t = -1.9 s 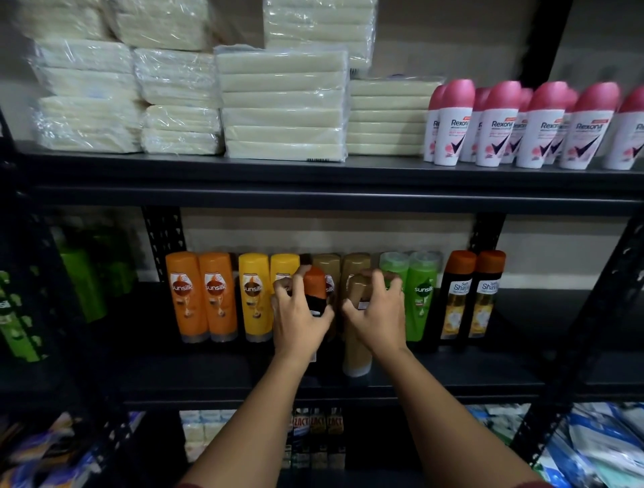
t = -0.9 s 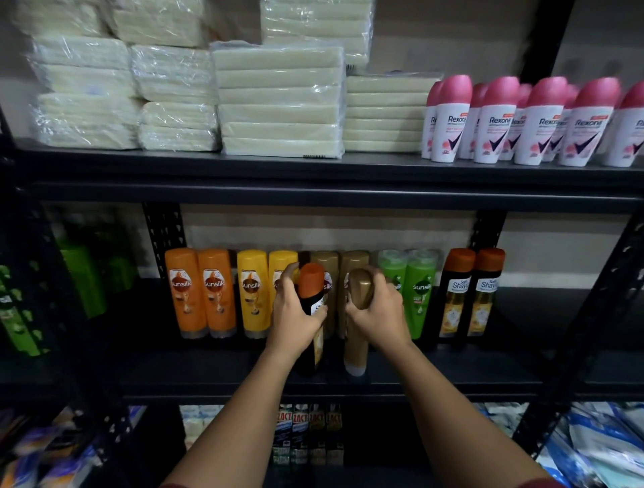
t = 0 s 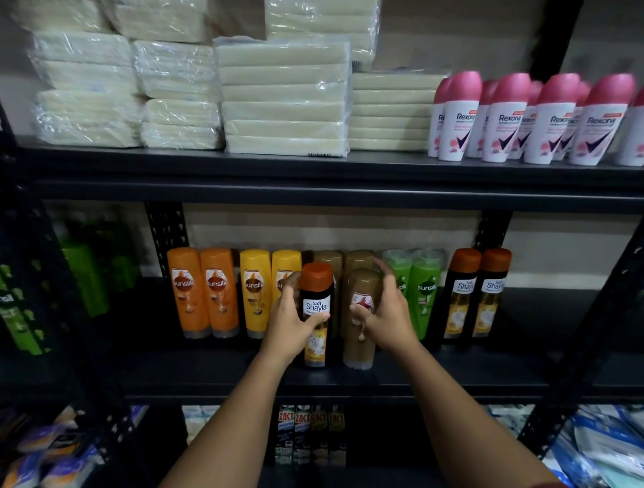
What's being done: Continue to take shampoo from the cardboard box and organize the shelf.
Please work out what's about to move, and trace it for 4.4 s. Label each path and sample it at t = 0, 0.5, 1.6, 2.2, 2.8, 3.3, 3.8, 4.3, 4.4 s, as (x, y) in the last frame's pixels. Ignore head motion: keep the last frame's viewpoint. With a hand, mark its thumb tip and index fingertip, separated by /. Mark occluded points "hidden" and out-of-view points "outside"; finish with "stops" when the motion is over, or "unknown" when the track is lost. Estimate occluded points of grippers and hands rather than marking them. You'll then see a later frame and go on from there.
black Safi Shayla bottle with orange cap: (316, 315) (316, 316) (319, 313) (318, 313) (338, 327) (404, 330) (415, 327) (422, 326) (433, 324)
left hand: (328, 312)/(301, 273) (330, 321)/(300, 274) (330, 341)/(305, 302) (329, 343)/(303, 303) (350, 361)/(323, 320) (423, 361)/(390, 321) (435, 366)/(396, 317) (391, 385)/(390, 362) (399, 386)/(397, 363)
right hand: (350, 308)/(375, 258) (349, 314)/(370, 262) (352, 338)/(386, 275) (355, 354)/(390, 320) (397, 386)/(394, 359) (450, 388)/(449, 361) (455, 372)/(459, 359) (410, 342)/(459, 297) (421, 342)/(471, 297)

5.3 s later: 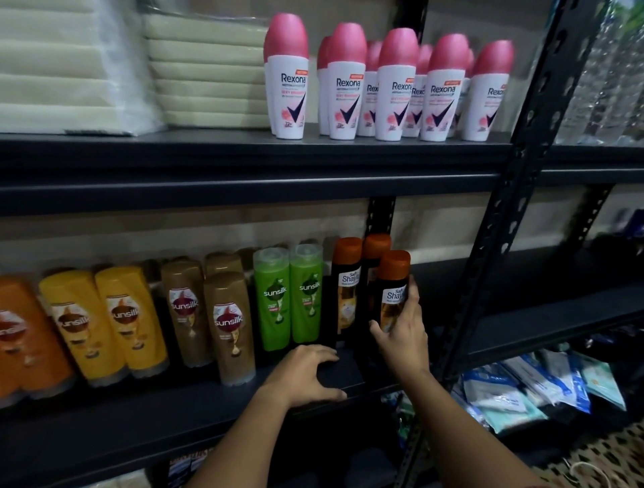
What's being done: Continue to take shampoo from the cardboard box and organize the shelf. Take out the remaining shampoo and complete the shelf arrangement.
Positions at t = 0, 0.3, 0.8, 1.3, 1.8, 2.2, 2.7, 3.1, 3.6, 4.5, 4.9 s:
left hand: (348, 394)/(339, 351) (348, 393)/(340, 348) (349, 392)/(340, 350) (347, 393)/(339, 350) (314, 395)/(308, 389) (172, 430)/(177, 412) outside outside outside outside outside
right hand: (372, 323)/(414, 276) (374, 320)/(413, 274) (374, 321)/(413, 274) (374, 321)/(411, 277) (341, 367)/(359, 359) (244, 401)/(257, 392) outside outside outside outside outside

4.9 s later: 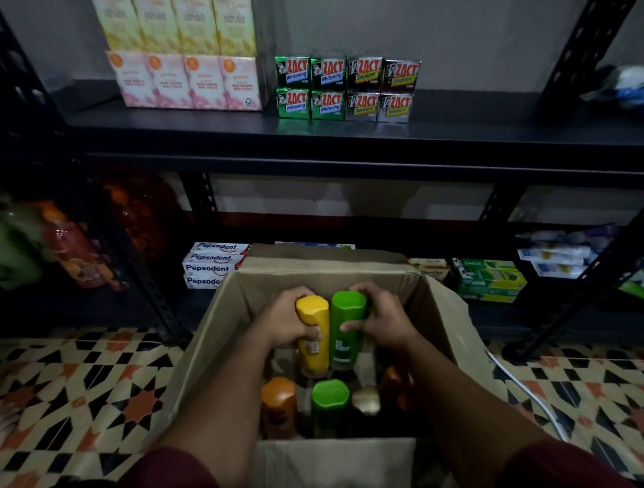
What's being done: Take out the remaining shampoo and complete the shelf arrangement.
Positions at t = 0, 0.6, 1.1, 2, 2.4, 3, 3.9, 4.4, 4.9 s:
yellow Sunsilk bottle: (313, 334) (317, 296) (310, 295) (314, 286) (315, 276) outside hidden hidden hidden
green Sunsilk bottle: (347, 330) (355, 303) (365, 302) (361, 291) (361, 281) outside hidden hidden hidden
left hand: (323, 341)/(320, 305) (321, 243)/(311, 212) (336, 281)/(304, 213) (337, 278)/(328, 222) (340, 279)/(332, 223) (366, 85)/outside unknown
right hand: (341, 333)/(350, 295) (364, 247)/(372, 225) (341, 276)/(377, 223) (339, 271)/(349, 225) (341, 269)/(351, 222) (380, 65)/outside unknown

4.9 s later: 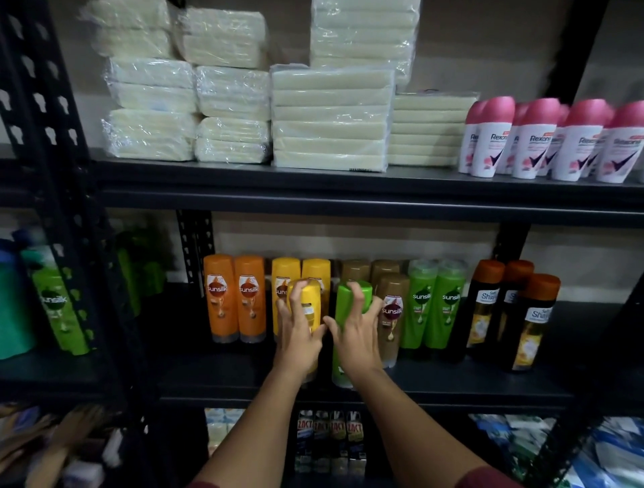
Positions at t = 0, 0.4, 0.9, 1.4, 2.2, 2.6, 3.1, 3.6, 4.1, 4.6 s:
yellow Sunsilk bottle: (307, 328) (307, 327) (307, 330) (299, 334) (302, 332) (303, 331) (298, 329) stops
left hand: (323, 326)/(306, 279) (324, 326)/(306, 281) (319, 298)/(310, 271) (322, 298)/(312, 271) (317, 293)/(304, 273) (320, 290)/(305, 273) (313, 292)/(303, 273) (304, 292)/(308, 273) (306, 296)/(303, 275) (299, 296)/(303, 271)
right hand: (327, 318)/(348, 283) (324, 315)/(349, 283) (337, 297)/(352, 282) (330, 298)/(347, 283) (338, 291)/(349, 277) (340, 296)/(348, 276) (339, 296)/(341, 274) (349, 292)/(336, 277) (361, 319)/(335, 300) (357, 354)/(348, 345)

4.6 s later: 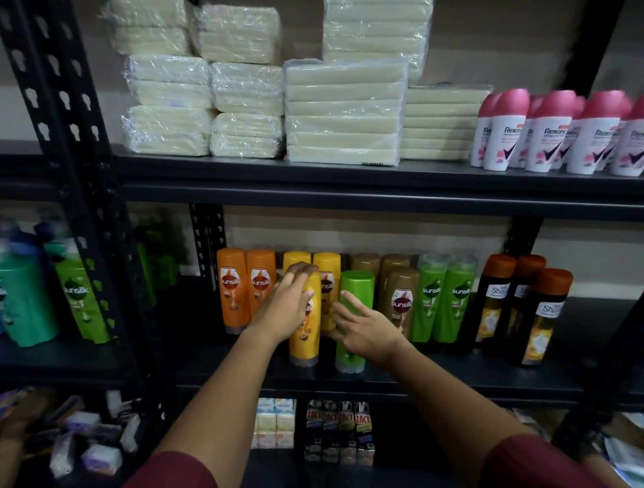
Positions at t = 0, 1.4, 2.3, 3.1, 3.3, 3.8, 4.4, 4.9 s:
yellow Sunsilk bottle: (306, 318) (300, 318) (299, 316) (324, 315) (324, 313) (323, 313) (315, 313) (315, 313)
green Sunsilk bottle: (353, 321) (351, 322) (350, 322) (373, 326) (378, 326) (379, 326) (422, 331) (459, 328)
left hand: (311, 288)/(314, 265) (305, 289)/(307, 264) (312, 320)/(280, 268) (338, 331)/(312, 299) (337, 330)/(310, 296) (337, 331)/(309, 296) (389, 371)/(383, 362) (431, 386)/(430, 365)
right hand: (368, 346)/(358, 337) (337, 313)/(361, 273) (331, 328)/(373, 268) (362, 331)/(398, 273) (367, 332)/(404, 274) (369, 332)/(406, 274) (413, 336)/(459, 279) (454, 333)/(502, 279)

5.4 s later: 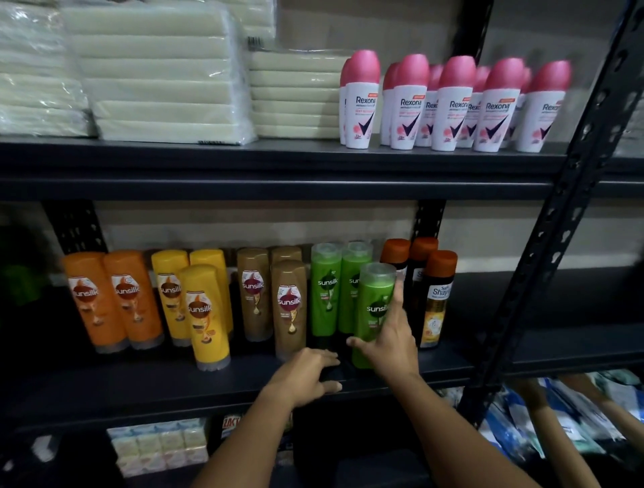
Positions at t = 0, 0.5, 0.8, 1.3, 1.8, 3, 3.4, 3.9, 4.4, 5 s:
green Sunsilk bottle: (373, 315) (367, 308) (367, 306) (367, 306) (363, 307) (373, 304) (373, 304) hidden hidden hidden
left hand: (340, 384)/(340, 353) (343, 386)/(341, 352) (344, 386)/(341, 353) (336, 342)/(326, 329) (305, 313)/(269, 264) (283, 391)/(276, 362) outside outside outside outside
right hand: (350, 340)/(404, 276) (349, 342)/(381, 300) (349, 340)/(383, 295) (344, 321)/(397, 268) (352, 310)/(381, 258) (297, 385)/(316, 355) outside outside outside outside

